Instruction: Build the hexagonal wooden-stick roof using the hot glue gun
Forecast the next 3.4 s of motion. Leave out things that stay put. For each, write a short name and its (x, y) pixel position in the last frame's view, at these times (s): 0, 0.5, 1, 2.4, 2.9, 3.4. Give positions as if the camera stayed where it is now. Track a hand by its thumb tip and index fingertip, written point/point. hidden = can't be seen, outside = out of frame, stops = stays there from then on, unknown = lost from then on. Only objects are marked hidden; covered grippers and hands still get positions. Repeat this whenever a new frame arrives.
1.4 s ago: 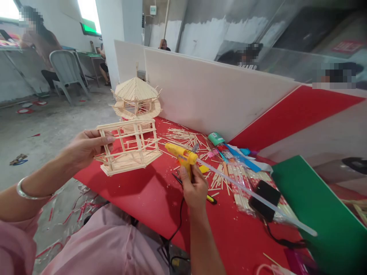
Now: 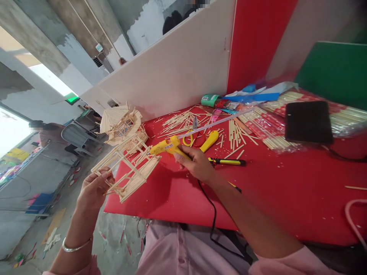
hexagonal wooden-stick frame: (127, 167) (128, 166) (127, 167) (121, 169) (102, 173) (89, 179)
yellow hot glue gun: (170, 146) (171, 146) (169, 148) (165, 166) (142, 173) (126, 164)
left hand: (110, 173)/(107, 177) (110, 173)/(108, 174) (109, 173)/(108, 175) (104, 178)/(103, 180) (85, 183)/(83, 185) (64, 194)/(61, 198)
right hand: (174, 153)/(171, 155) (174, 153)/(174, 157) (173, 155)/(173, 159) (171, 173)/(177, 178) (149, 184)/(152, 183) (126, 179)/(136, 173)

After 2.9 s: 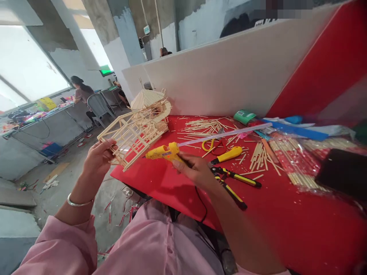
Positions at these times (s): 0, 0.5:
hexagonal wooden-stick frame: (130, 140) (115, 141)
yellow hot glue gun: (167, 152) (155, 139)
left hand: (115, 141)/(113, 142) (93, 144)/(91, 146)
right hand: (172, 162)/(171, 164) (155, 150)/(159, 151)

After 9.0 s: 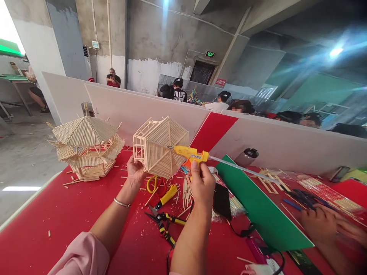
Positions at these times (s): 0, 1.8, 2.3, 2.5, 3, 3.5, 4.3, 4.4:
hexagonal wooden-stick frame: (159, 147) (149, 143) (150, 144) (150, 143) (151, 142) (147, 143) (161, 147) (162, 148)
yellow hot glue gun: (193, 155) (186, 155) (185, 155) (185, 155) (185, 155) (188, 157) (220, 157) (221, 159)
right hand: (193, 163)/(189, 166) (184, 165)/(183, 159) (183, 164)/(182, 161) (182, 164)/(182, 163) (182, 165)/(182, 158) (188, 168)/(187, 161) (205, 164)/(202, 156) (206, 163)/(201, 157)

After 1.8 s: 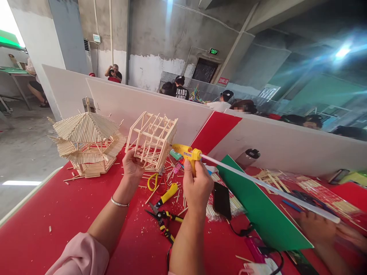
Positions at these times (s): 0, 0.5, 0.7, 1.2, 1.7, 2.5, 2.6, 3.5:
hexagonal wooden-stick frame: (152, 141) (152, 142) (153, 141) (154, 140) (150, 141) (164, 145) stops
yellow hot glue gun: (189, 154) (188, 154) (188, 155) (188, 154) (191, 156) (224, 158) (225, 159) (221, 160)
right hand: (187, 164)/(186, 158) (187, 163)/(185, 160) (185, 163)/(185, 162) (186, 164)/(185, 157) (192, 167)/(190, 160) (208, 164)/(205, 155) (209, 162)/(204, 156) (199, 158)/(205, 162)

